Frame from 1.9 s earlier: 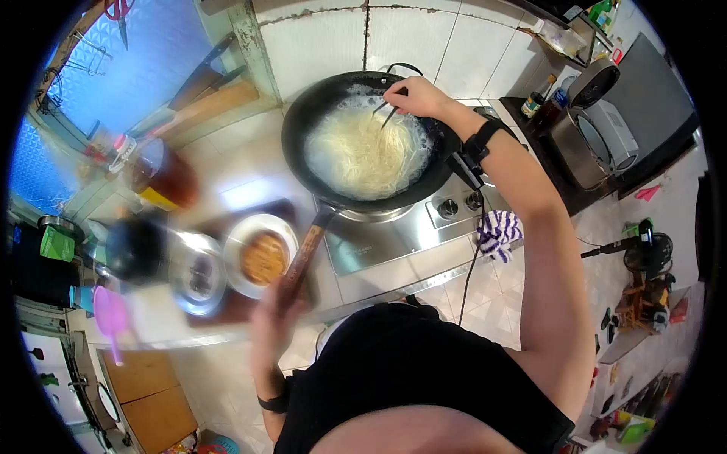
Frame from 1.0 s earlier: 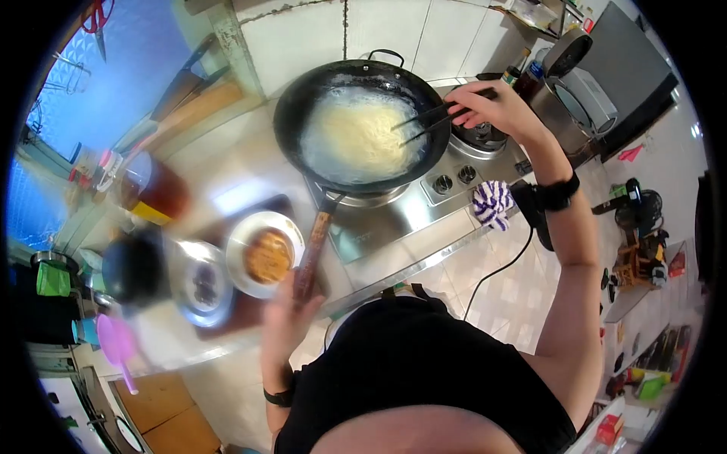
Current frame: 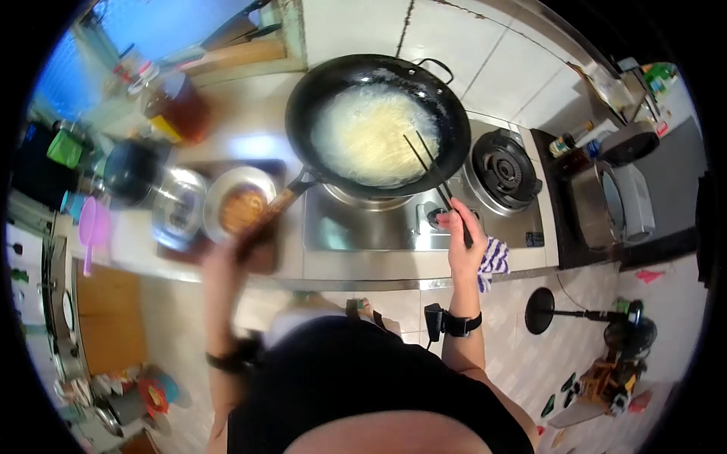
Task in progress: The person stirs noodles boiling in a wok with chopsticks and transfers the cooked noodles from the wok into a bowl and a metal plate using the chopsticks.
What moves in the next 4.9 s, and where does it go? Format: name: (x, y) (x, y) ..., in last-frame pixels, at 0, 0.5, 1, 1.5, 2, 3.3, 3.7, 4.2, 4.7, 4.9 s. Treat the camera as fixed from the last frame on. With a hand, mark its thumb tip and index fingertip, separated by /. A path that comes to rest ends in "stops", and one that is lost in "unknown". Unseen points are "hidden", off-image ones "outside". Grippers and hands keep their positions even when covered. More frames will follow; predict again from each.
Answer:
pair of black chopsticks: (438, 185) (437, 189) (428, 192) (425, 195) (426, 197) (429, 195) (428, 197) (428, 196) (423, 197) (421, 197)
left hand: (249, 258)/(240, 227) (256, 257)/(243, 230) (259, 261)/(242, 227) (257, 260)/(242, 229) (259, 261)/(244, 230) (263, 269)/(246, 235) (265, 270)/(246, 235) unknown
right hand: (452, 216)/(451, 203) (442, 221)/(446, 206) (431, 227)/(437, 211) (430, 227)/(435, 212) (430, 227)/(436, 209) (432, 227)/(438, 212) (431, 227)/(438, 210) (428, 229)/(435, 214) stops

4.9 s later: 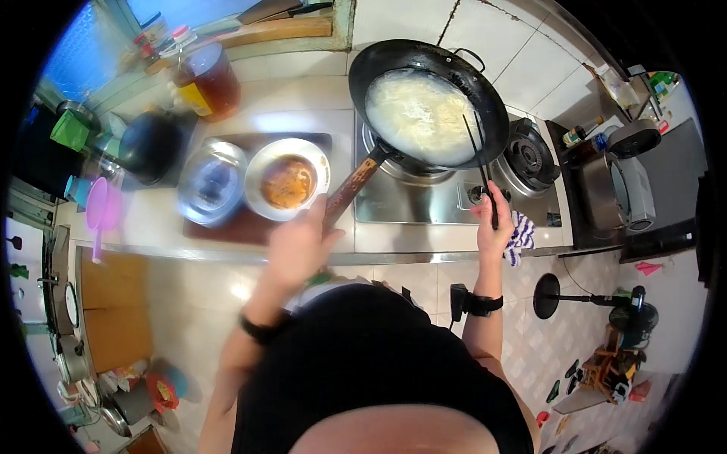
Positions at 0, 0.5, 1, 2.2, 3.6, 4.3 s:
pair of black chopsticks: (482, 169) (482, 169) (482, 168) (484, 169) (487, 184) (490, 180)
left hand: (340, 234)/(320, 196) (339, 233)/(321, 195) (340, 234)/(320, 195) (345, 237)/(322, 192) (322, 198)/(302, 216) (368, 209)/(340, 189)
right hand: (486, 198)/(491, 183) (486, 198)/(491, 183) (485, 198)/(490, 185) (485, 198)/(491, 184) (489, 219)/(495, 207) (491, 216)/(497, 203)

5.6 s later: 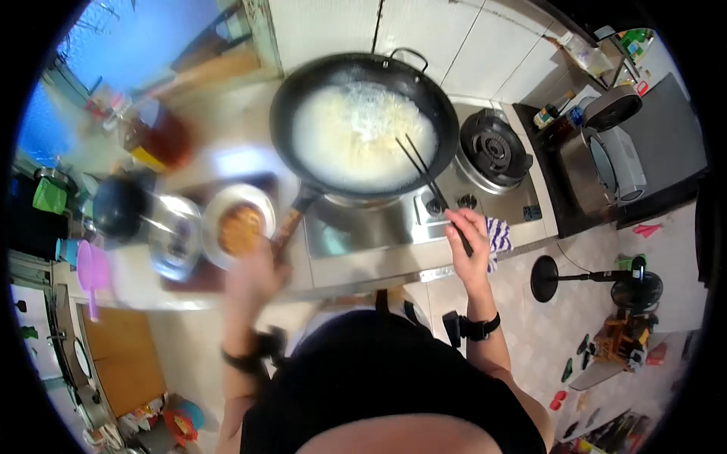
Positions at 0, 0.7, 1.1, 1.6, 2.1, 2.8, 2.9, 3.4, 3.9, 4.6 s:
pair of black chopsticks: (434, 191) (442, 186) (451, 177) (418, 128) (385, 100) (476, 133) (473, 154) (463, 176) stops
right hand: (449, 229)/(449, 213) (456, 220)/(456, 207) (465, 196)/(465, 186) (424, 132)/(423, 126) (385, 105)/(383, 101) (491, 143)/(489, 137) (496, 162)/(492, 156) (491, 194)/(487, 186) unknown

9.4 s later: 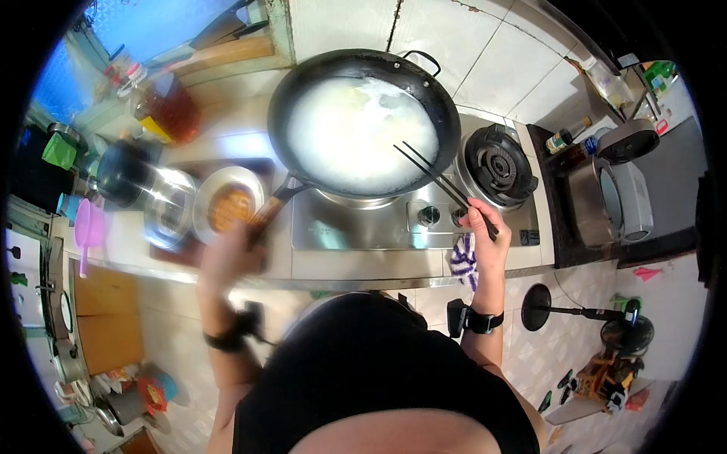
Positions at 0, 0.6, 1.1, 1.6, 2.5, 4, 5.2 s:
left hand: (261, 249)/(242, 237) (262, 248)/(241, 240) (262, 247)/(240, 238) (269, 257)/(247, 247) (262, 251)/(243, 239) (252, 352)/(260, 355) (254, 250)/(237, 220)
right hand: (471, 211)/(470, 202) (467, 210)/(466, 201) (468, 210)/(467, 199) (466, 211)/(464, 200) (467, 208)/(464, 198) (463, 195)/(462, 188) (460, 196)/(458, 187)

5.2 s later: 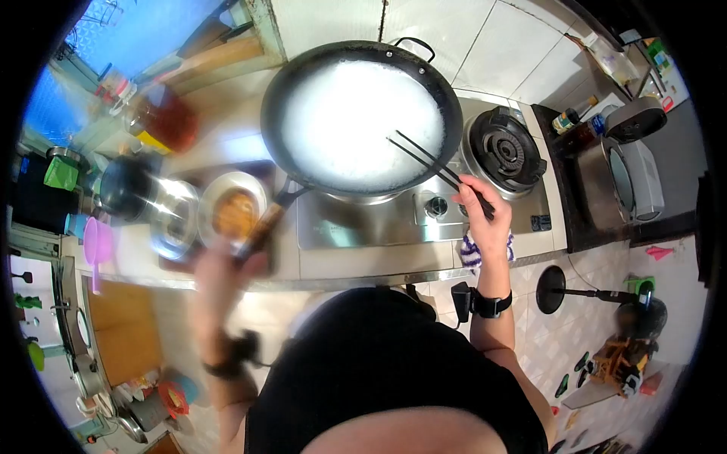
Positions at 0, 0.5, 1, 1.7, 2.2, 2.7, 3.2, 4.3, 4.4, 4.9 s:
pair of black chopsticks: (444, 171) (459, 175) (455, 170) (461, 169) (460, 173) (458, 170) (355, 145) (429, 139) (410, 151) (390, 109)
left hand: (256, 259)/(236, 230) (269, 260)/(252, 235) (267, 262)/(250, 239) (265, 264)/(253, 245) (271, 264)/(248, 236) (262, 270)/(238, 246) stops
right hand: (463, 189)/(461, 179) (480, 201)/(477, 193) (478, 201)/(476, 190) (475, 206)/(475, 194) (476, 204)/(474, 194) (477, 192)/(475, 182) (363, 152)/(356, 145) (431, 139)/(428, 135) (424, 143)/(418, 139) (389, 115)/(388, 110)

